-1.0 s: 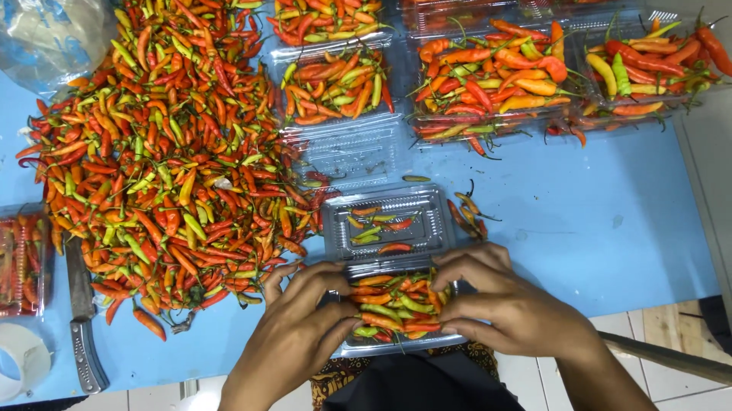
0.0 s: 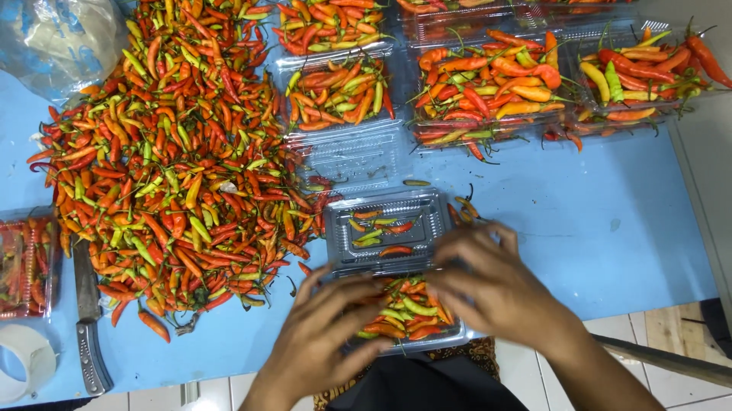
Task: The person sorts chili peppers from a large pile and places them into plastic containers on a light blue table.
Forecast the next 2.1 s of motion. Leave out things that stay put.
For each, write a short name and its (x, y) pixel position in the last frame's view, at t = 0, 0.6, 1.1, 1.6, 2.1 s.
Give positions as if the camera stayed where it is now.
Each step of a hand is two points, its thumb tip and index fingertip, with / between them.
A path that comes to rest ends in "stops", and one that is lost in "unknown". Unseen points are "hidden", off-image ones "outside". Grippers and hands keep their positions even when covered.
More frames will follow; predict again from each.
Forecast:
small green chili pepper: (366, 243) hidden hidden (344, 246) (350, 241)
left hand: (393, 345)/(385, 308) (390, 242)/(389, 238) (377, 236)/(382, 242) (345, 248)/(345, 240) (338, 250)/(340, 239)
right hand: (429, 291)/(427, 282) (420, 232)/(418, 232) (417, 235)/(419, 239) (424, 247)/(418, 242) (423, 240)/(419, 243)

